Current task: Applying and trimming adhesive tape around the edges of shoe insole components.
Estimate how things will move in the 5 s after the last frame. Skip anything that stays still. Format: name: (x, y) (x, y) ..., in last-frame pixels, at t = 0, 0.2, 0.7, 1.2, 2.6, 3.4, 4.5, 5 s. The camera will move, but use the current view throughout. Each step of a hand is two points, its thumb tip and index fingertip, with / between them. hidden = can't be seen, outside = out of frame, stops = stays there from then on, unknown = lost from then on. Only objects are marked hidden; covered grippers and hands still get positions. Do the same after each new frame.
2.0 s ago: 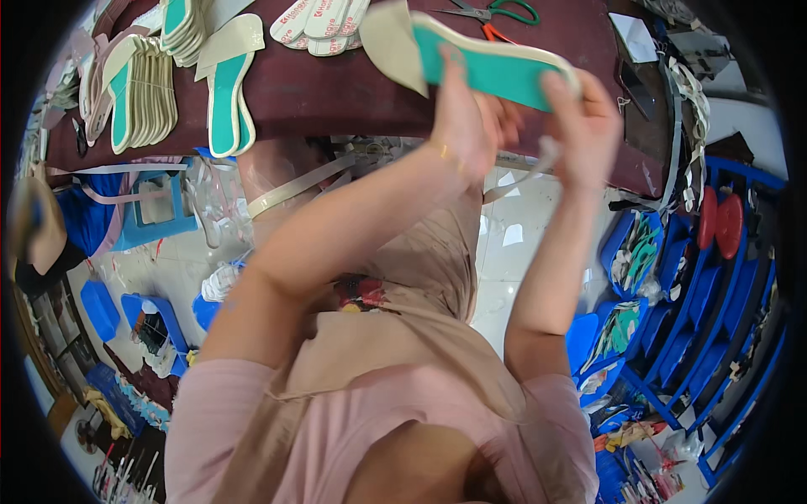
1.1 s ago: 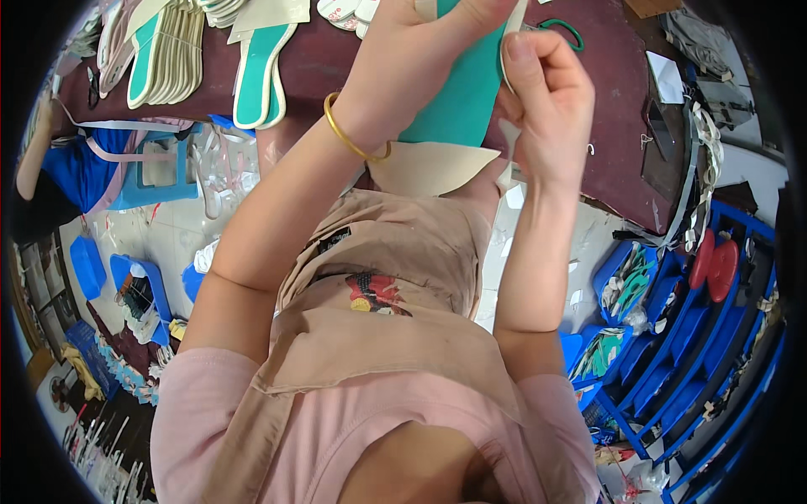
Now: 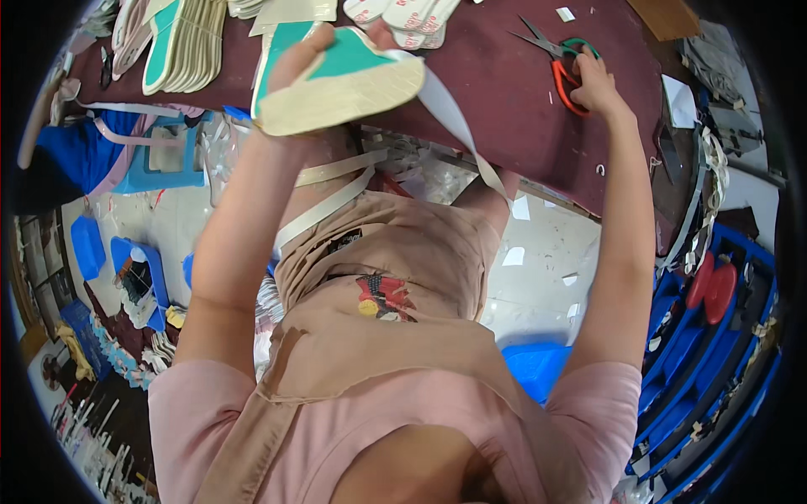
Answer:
scissors with red and green handles: (564, 58) (527, 93) (457, 178) (517, 51) stops
green insole with cream toe cover: (347, 73) (362, 78) (373, 116) (380, 87) (282, 38) (258, 62) stops
green insole with cream toe cover: hidden hidden hidden hidden hidden hidden (330, 12) (364, 130)
cream adhesive tape strip: (456, 126) (452, 121) hidden hidden hidden (311, 174) (436, 91) (444, 169)
left hand: (338, 16)/(385, 22) (355, 48)/(388, 32) (347, 62)/(395, 57) (387, 32)/(403, 25) (309, 93)/(295, 59) (199, 59)/(239, 43) outside (377, 109)/(379, 101)
right hand: (575, 70)/(572, 56) (523, 124)/(545, 85) (434, 179)/(432, 150) (431, 164)/(434, 160) (479, 174)/(469, 170) (386, 247)/(377, 237) (435, 12)/outside (420, 102)/(413, 92)

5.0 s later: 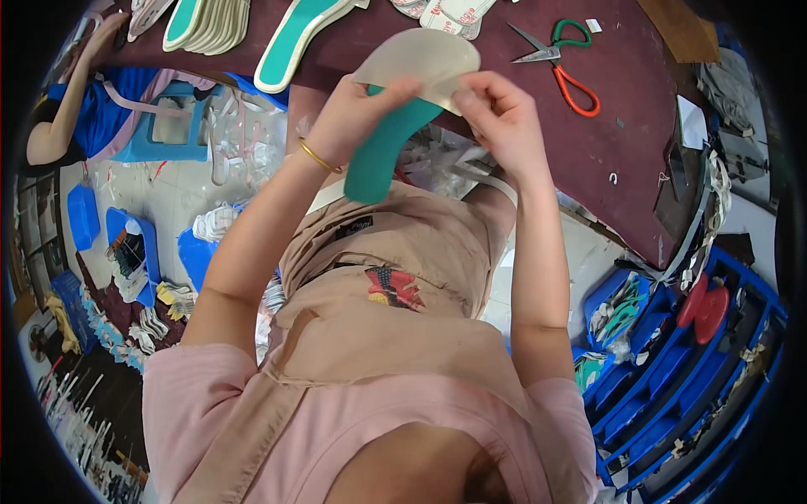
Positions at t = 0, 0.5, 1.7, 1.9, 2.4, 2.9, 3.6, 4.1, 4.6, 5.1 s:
scissors with red and green handles: (557, 59) (557, 59) (557, 59) (557, 59) (557, 59) (557, 59) (557, 59) (560, 59) (481, 191) (520, 72)
green insole with cream toe cover: (401, 111) (405, 99) (439, 25) (438, 25) (431, 86) (481, 115) (469, 98) (388, 60) (426, 63) (426, 88)
cream adhesive tape strip: (477, 161) (447, 171) (464, 126) (464, 122) (528, 162) (500, 157) (514, 175) (486, 124) (502, 133) (499, 196)
left hand: (419, 91)/(419, 85) (419, 74)/(415, 67) (459, 10)/(471, 25) outside/(456, 17) (508, 99)/(479, 65) (520, 53)/(504, 82) (473, 0)/(528, 61) (384, 7)/(422, 17) (404, 33)/(437, 22) (400, 14)/(441, 20)
right hand: (462, 91)/(456, 81) (458, 91)/(447, 95) (472, 44)/(475, 66) (470, 92)/(465, 98) (543, 94)/(542, 85) (537, 94)/(530, 103) (510, 106)/(506, 117) (579, 80)/(572, 65) (495, 243)/(470, 157) (510, 88)/(536, 60)

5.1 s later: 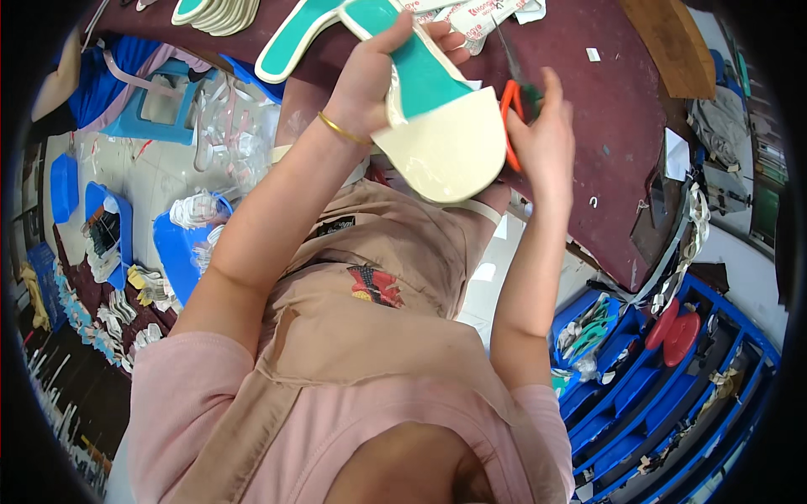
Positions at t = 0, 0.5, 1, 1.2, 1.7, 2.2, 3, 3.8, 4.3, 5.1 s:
scissors with red and green handles: (517, 91) (561, 60) stops
green insole with cream toe cover: (426, 94) (451, 97) (432, 135) (432, 156) (494, 118) (376, 2) (308, 12) stops
green insole with cream toe cover: hidden hidden hidden hidden hidden hidden hidden hidden (432, 68) (432, 105)
cream adhesive tape strip: (482, 210) (482, 210) hidden hidden hidden hidden (423, 156) (470, 61) (470, 125) (453, 161)
left hand: (412, 19)/(449, 31) (504, 46)/(501, 52) (486, 24)/(507, 67) (493, 58)/(496, 74) (485, 114)/(488, 119) (358, 62)/(358, 25) (398, 29)/(426, 40) outside (453, 46)/(464, 43) (453, 78)/(451, 70)
right hand: (505, 105)/(534, 81) (507, 110)/(497, 137) (441, 157)/(431, 173) (461, 135)/(443, 135) (546, 125)/(507, 108) (480, 183)/(486, 176) (435, 240)/(450, 216) (463, 56)/(469, 59) (494, 82)/(491, 72) (475, 98)/(475, 94)

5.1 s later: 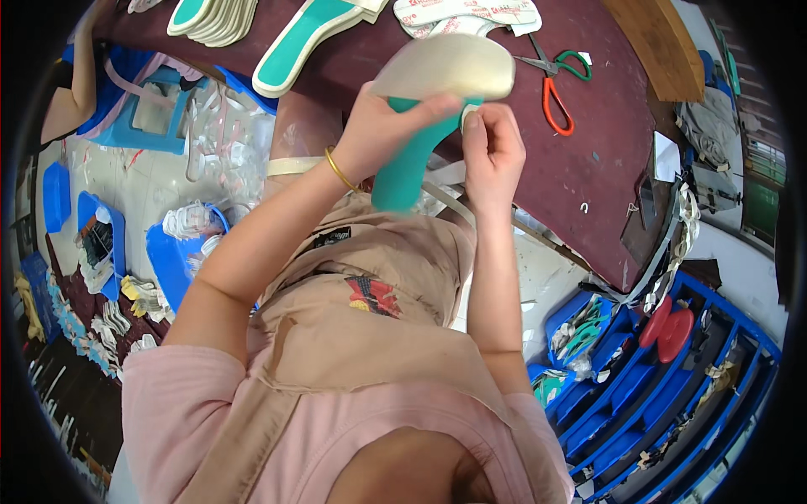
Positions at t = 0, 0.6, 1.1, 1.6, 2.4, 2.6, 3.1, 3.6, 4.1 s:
scissors with red and green handles: (552, 76) (552, 76) (552, 76) (552, 76) (552, 76) (552, 76) (552, 76) (552, 126) (514, 207)
green insole with cream toe cover: (426, 120) (478, 111) (458, 49) (431, 110) (432, 141) (445, 136) (420, 161) (408, 105) (481, 126)
cream adhesive tape strip: (448, 174) (486, 166) (445, 187) (511, 202) (458, 203) (463, 206) (473, 215) (472, 169) hidden
left hand: (448, 94)/(445, 85) (501, 89)/(498, 89) (456, 54)/(462, 77) (529, 142)/(511, 98) (476, 47)/(480, 82) (465, 59)/(507, 102) (460, 77)/(488, 124) (400, 70)/(435, 74) (465, 82)/(502, 101)
right hand: (468, 112)/(469, 107) (528, 95)/(493, 104) (458, 114)/(454, 130) (512, 136)/(512, 125) (458, 137)/(456, 149) (474, 121)/(469, 129) (470, 166)/(464, 147) (547, 142)/(564, 128) (525, 234)/(483, 171)

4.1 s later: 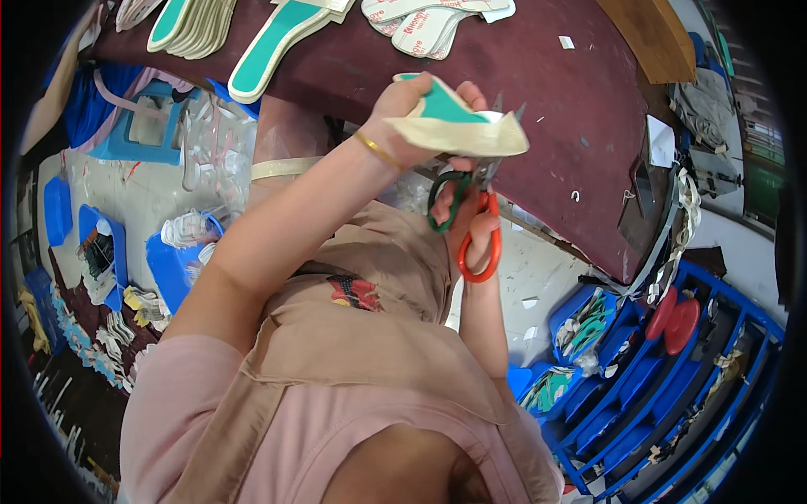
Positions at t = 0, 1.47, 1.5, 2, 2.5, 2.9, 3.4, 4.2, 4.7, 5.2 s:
scissors with red and green handles: (479, 192) (599, 131) stops
green insole with cream toe cover: (454, 116) (419, 160) (417, 165) (444, 94) (451, 92) (291, 6) (275, 23) stops
green insole with cream toe cover: (435, 6) (435, 6) (435, 6) (435, 6) (435, 6) (435, 6) outside (391, 93) (380, 93) (404, 77)
cream adhesive tape strip: hidden (511, 115) (511, 115) (511, 115) (511, 115) (500, 161) (430, 114) (447, 142) (433, 178) (433, 132)
left hand: (433, 73)/(471, 87) (456, 38)/(478, 72) (456, 49)/(474, 75) (404, 123)/(418, 142) (421, 66)/(442, 79) (304, 42)/(292, 8) (459, 11)/outside (411, 79)/(417, 81) (403, 74)/(402, 76) (427, 48)/(429, 57)
right hand: (500, 222)/(457, 161) (433, 157)/(425, 173) (437, 150)/(426, 163) (489, 90)/(451, 82) (469, 109)/(452, 96) (534, 91)/(549, 100) (417, 38)/(418, 42) (448, 87)/(450, 79) (439, 101)/(429, 98) (424, 107)/(411, 121)

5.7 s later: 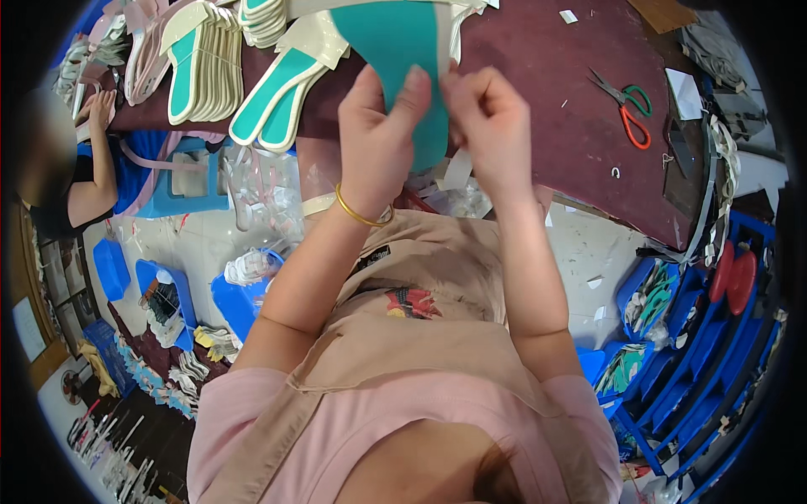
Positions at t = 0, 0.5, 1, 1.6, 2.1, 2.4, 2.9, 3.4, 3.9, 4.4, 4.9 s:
scissors with red and green handles: (623, 102) (623, 102) (623, 102) (623, 102) (623, 102) (620, 96) (507, 188) (502, 158) (600, 85) stops
green insole with cream toe cover: (401, 50) (441, 113) (418, 168) (419, 129) (440, 134) (383, 111) (380, 86) (401, 100) (419, 91) (448, 131) (439, 178)
cream adhesive tape strip: (458, 166) (516, 208) (511, 204) (502, 200) (496, 197) (476, 95) (456, 52) (474, 66) (525, 80) stops
left hand: (419, 70)/(426, 61) (488, 153)/(482, 134) (473, 154)/(464, 140) (416, 36)/(472, 59) (418, 44)/(493, 92) (361, 67)/(407, 67) (363, 55)/(416, 39) (368, 44)/(426, 47) (417, 50)/(422, 31) (474, 102)/(485, 85) (465, 84)/(474, 98)
right hand: (443, 87)/(447, 104) (511, 135)/(515, 123) (514, 145)/(513, 145) (444, 119)/(451, 125) (480, 161)/(473, 169) (614, 108)/(611, 93) (484, 234)/(481, 154) (479, 188)/(485, 148) (478, 155)/(490, 151) (461, 165)/(465, 178) (445, 205)/(449, 215)

